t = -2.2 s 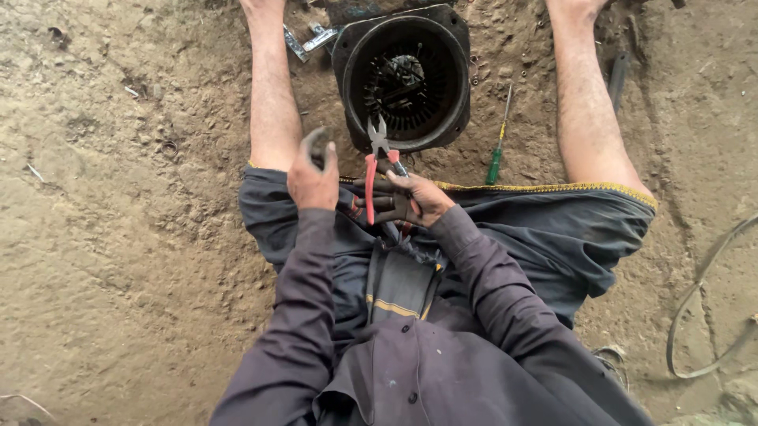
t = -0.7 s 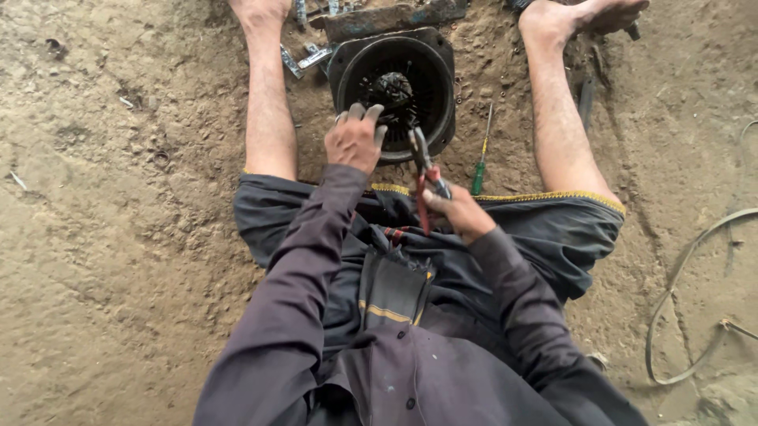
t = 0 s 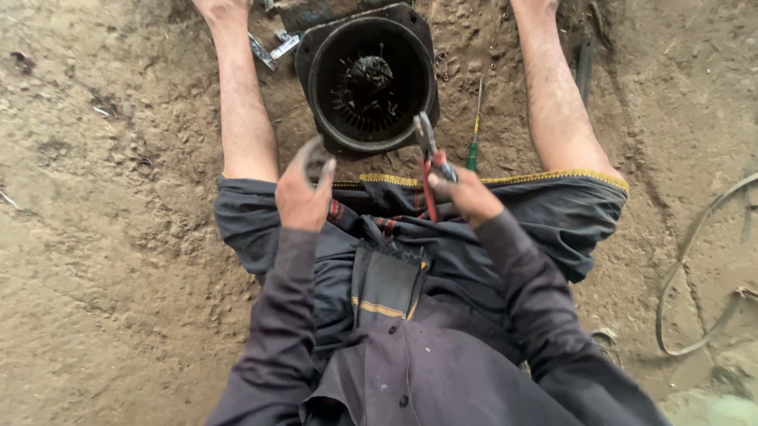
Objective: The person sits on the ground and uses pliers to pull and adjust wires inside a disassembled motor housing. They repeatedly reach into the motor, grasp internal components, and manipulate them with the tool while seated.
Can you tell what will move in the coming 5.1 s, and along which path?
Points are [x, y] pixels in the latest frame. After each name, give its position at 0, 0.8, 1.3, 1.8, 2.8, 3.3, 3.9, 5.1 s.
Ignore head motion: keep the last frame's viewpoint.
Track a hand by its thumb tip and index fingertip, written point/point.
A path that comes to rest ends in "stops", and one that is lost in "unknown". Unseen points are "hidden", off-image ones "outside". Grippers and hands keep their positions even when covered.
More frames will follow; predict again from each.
red-handled pliers: [431, 157] [449, 122] [452, 120] [451, 115] [445, 128] [448, 145] [457, 105] [432, 110]
dark insulation strip: hidden hidden hidden [407, 99] [385, 124] hidden hidden hidden
left hand: [332, 163]/[317, 140] [355, 202]/[352, 191] [357, 202]/[354, 191] [355, 204]/[354, 192] [398, 127]/[383, 110] [368, 146]/[359, 127] [373, 200]/[370, 189] [379, 197]/[376, 187]
right hand: [432, 177]/[425, 172] [454, 132]/[453, 135] [444, 128]/[438, 132] [451, 131]/[455, 106] [446, 154]/[437, 141] [449, 167]/[443, 165] [462, 112]/[465, 122] [436, 136]/[438, 141]

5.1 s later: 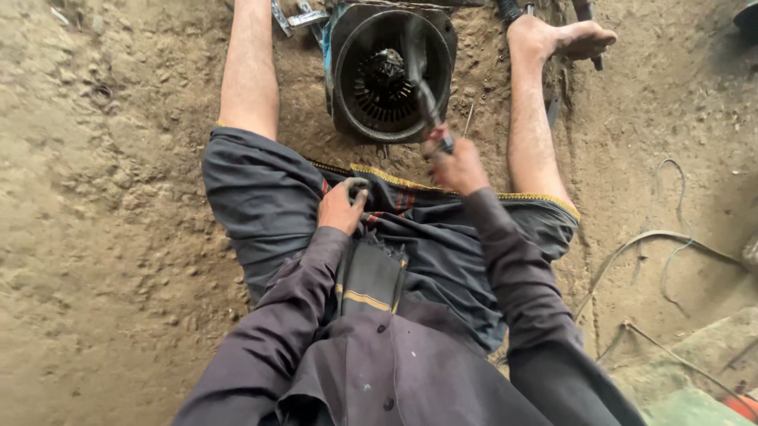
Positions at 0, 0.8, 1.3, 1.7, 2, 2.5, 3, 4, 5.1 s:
red-handled pliers: [435, 122] [450, 123] [458, 115] [445, 136] [444, 129] [435, 157] [430, 147] hidden [440, 136]
dark insulation strip: hidden hidden hidden [429, 96] [439, 39] hidden hidden hidden hidden
left hand: [365, 191]/[363, 182] [361, 191]/[357, 182] [362, 191]/[358, 183] [362, 190]/[359, 180] [363, 189]/[361, 182] [363, 191]/[361, 183] [402, 116]/[384, 105] [362, 199]/[360, 191] [364, 201]/[362, 195]
right hand: [434, 146]/[433, 152] [447, 130]/[449, 140] [444, 124]/[452, 140] [434, 138]/[441, 134] [434, 144]/[436, 141] [431, 168]/[425, 178] [427, 162]/[421, 161] [386, 105]/[401, 102] [436, 159]/[443, 162]

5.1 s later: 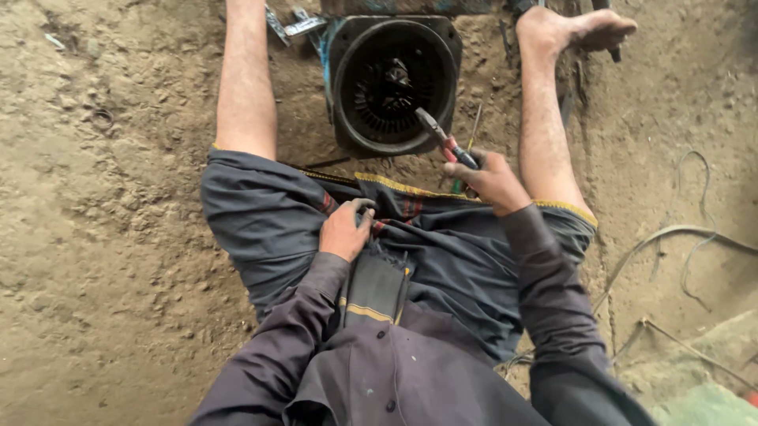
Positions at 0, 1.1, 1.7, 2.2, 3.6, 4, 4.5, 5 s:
red-handled pliers: [448, 142] [470, 105] [467, 100] [464, 109] [475, 84] [475, 88] [472, 126] [483, 90]
left hand: [372, 212]/[369, 204] [367, 212]/[364, 203] [368, 212]/[366, 203] [369, 207]/[366, 199] [371, 210]/[368, 202] [368, 214]/[365, 206] [408, 156]/[407, 147] [423, 118]/[415, 101]
right hand: [445, 167]/[452, 168] [471, 112]/[471, 121] [467, 111]/[479, 117] [454, 116]/[462, 118] [481, 74]/[497, 64] [479, 87]/[498, 75] [471, 154]/[482, 133] [505, 102]/[493, 77]

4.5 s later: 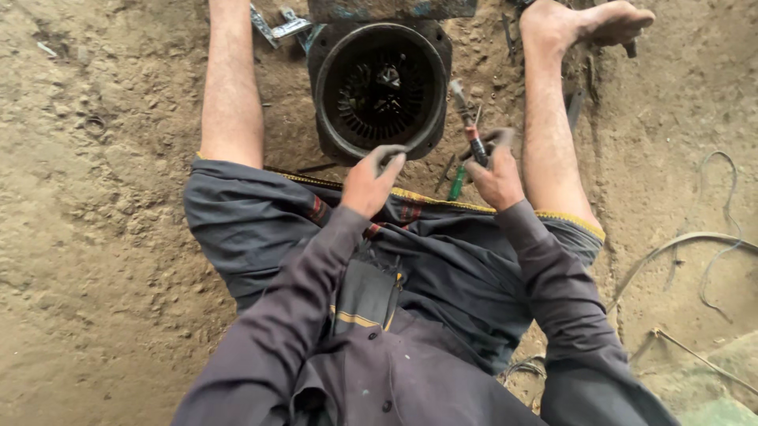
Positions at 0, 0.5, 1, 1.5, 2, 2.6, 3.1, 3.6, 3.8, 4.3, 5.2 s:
red-handled pliers: [470, 128] [482, 90] [471, 85] [470, 92] [459, 102] [467, 168] [433, 166] [436, 121] [438, 119] [436, 134] [403, 210]
dark insulation strip: hidden hidden hidden hidden [424, 77] [408, 118] hidden hidden hidden hidden hidden
dark insulation strip: hidden hidden hidden hidden hidden hidden hidden hidden hidden [424, 78] outside
left hand: [401, 160]/[401, 150] [417, 120]/[410, 102] [374, 152]/[309, 85] [379, 149]/[310, 85] [376, 148]/[308, 88] [389, 133]/[389, 119] [339, 90]/[295, 50] [357, 196]/[350, 181] [359, 196]/[353, 182] [360, 195]/[353, 179] outside
right hand: [469, 157]/[481, 135] [505, 102]/[492, 76] [490, 97]/[487, 71] [491, 82]/[501, 73] [453, 107]/[453, 94] [461, 202]/[460, 180] [430, 197]/[436, 177] [441, 149]/[430, 132] [438, 143]/[428, 128] [417, 158]/[423, 173] [401, 239]/[388, 216]

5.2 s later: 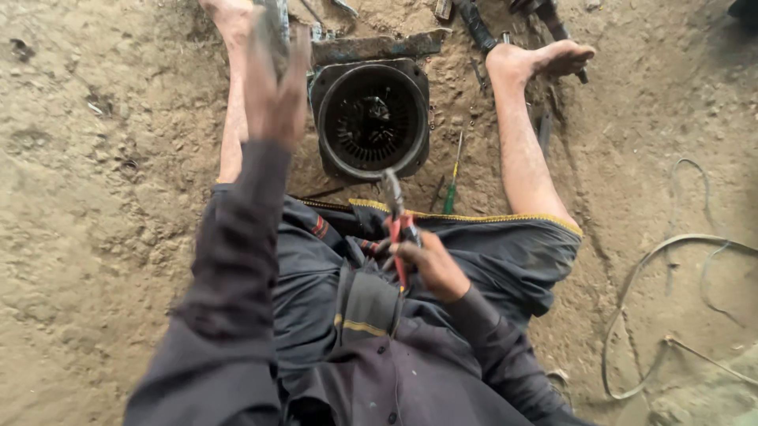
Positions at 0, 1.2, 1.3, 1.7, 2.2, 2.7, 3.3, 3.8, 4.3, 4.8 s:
red-handled pliers: [399, 222] [424, 141] [424, 141] [425, 151] [416, 276] [399, 179] [403, 146] [409, 141] [424, 182] [439, 129]
dark insulation strip: hidden hidden hidden [399, 108] [383, 183] [281, 140] hidden hidden hidden hidden
left hand: [297, 45]/[272, 21] [326, 235]/[327, 219] [324, 236]/[325, 220] [326, 240]/[328, 223] [391, 177]/[402, 175] [301, 142]/[280, 115] [284, 235]/[284, 217] [294, 236]/[295, 219] [325, 242]/[325, 223] [355, 252]/[356, 239]
right hand: [399, 248]/[386, 230] [420, 160]/[420, 160] [420, 160]/[420, 162] [415, 167]/[424, 171] [414, 308]/[416, 301] [394, 199]/[392, 201] [396, 162]/[391, 161] [400, 153]/[400, 157] [418, 209]/[425, 195] [452, 160]/[447, 133]

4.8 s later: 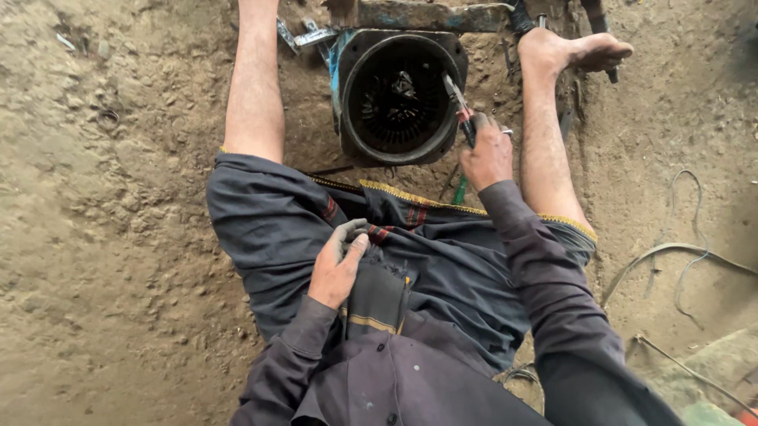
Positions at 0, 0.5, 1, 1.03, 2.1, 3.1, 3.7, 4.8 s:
red-handled pliers: [463, 114] [462, 112] [462, 110] [463, 110] [439, 240] [456, 106] [442, 164] [442, 119]
left hand: [364, 237]/[364, 223] [348, 232]/[349, 216] [347, 232]/[348, 217] [347, 232]/[349, 217] [287, 10]/outside [344, 220]/[352, 206] [350, 227]/[359, 213] [354, 226]/[362, 215]
right hand: [472, 148]/[471, 119] [474, 153]/[471, 110] [467, 147]/[487, 115] [468, 144]/[488, 115] [440, 265]/[429, 249] [463, 144]/[458, 108] [441, 175]/[432, 160] [441, 154]/[446, 131]

